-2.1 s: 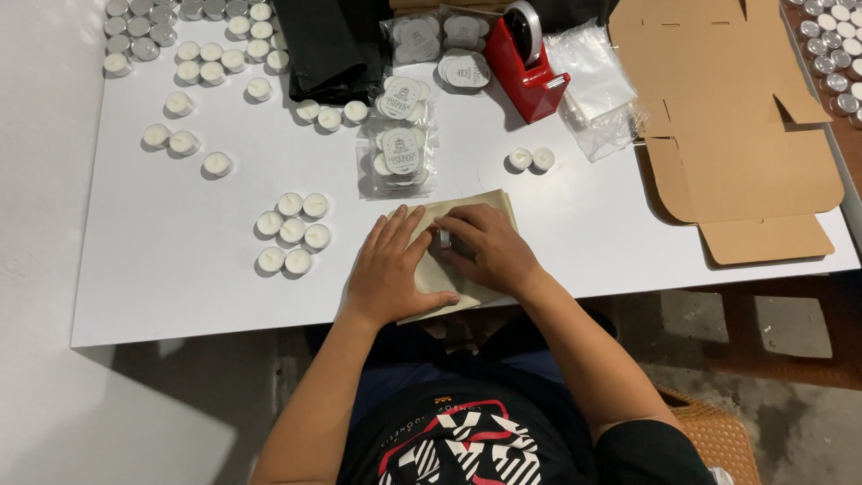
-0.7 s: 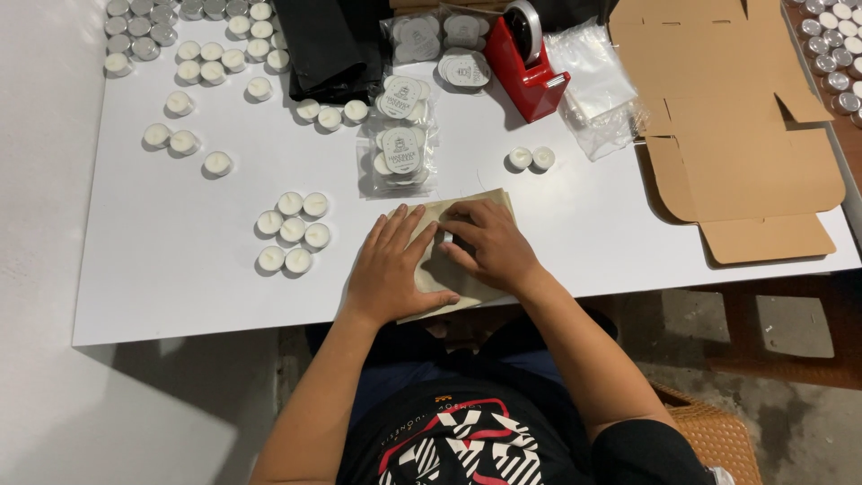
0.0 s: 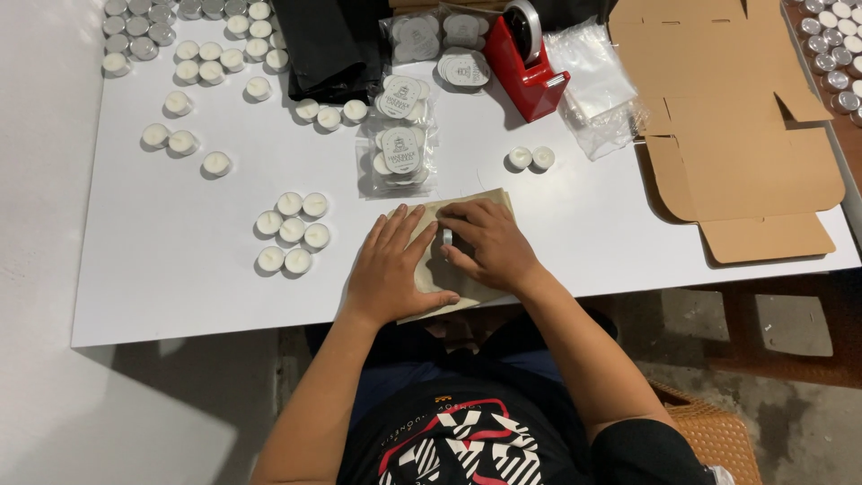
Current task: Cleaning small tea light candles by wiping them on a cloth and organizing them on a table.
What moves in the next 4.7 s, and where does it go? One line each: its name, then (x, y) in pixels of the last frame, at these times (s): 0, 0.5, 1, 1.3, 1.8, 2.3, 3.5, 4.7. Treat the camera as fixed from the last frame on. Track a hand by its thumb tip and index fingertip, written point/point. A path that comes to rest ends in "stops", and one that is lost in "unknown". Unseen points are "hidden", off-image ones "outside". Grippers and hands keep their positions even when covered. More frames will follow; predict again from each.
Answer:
white tea light candle in metal cup: (447, 237) (444, 237) (448, 239) (450, 237) (451, 234) (572, 160) (560, 154) (560, 154)
white tea light candle in metal cup: (314, 205) (314, 205) (314, 205) (314, 205) (314, 205) (314, 205) (317, 204) (445, 247)
left hand: (459, 301)/(435, 226) (460, 302)/(435, 225) (460, 301)/(435, 224) (460, 301)/(435, 224) (460, 302)/(435, 226) (463, 303)/(436, 227) (334, 216)/(324, 189) (451, 291)/(428, 221)
right hand: (439, 248)/(440, 225) (444, 251)/(444, 226) (441, 244)/(448, 233) (450, 235)/(445, 225) (452, 245)/(449, 222) (567, 173)/(578, 144) (446, 269)/(450, 232) (448, 262)/(439, 231)

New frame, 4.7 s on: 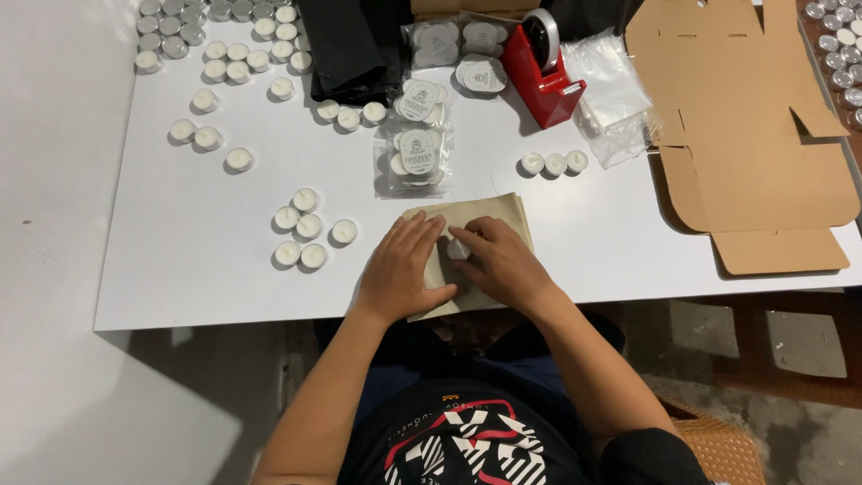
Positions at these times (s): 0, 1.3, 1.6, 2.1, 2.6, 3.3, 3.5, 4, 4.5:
white tea light candle in metal cup: (458, 248) (464, 238) (464, 236) (465, 239) (466, 235) (462, 242) (463, 230) stops
left hand: (463, 291)/(442, 222) (464, 295)/(457, 230) (465, 295)/(456, 239) (466, 295)/(457, 239) (466, 296)/(454, 237) stops
right hand: (460, 263)/(452, 232) (467, 240)/(467, 226) (468, 238)/(462, 226) (462, 249)/(459, 222) (463, 243)/(462, 226) (454, 252)/(457, 232) (461, 240)/(457, 211) (454, 251)/(454, 231) (454, 248)/(458, 222)

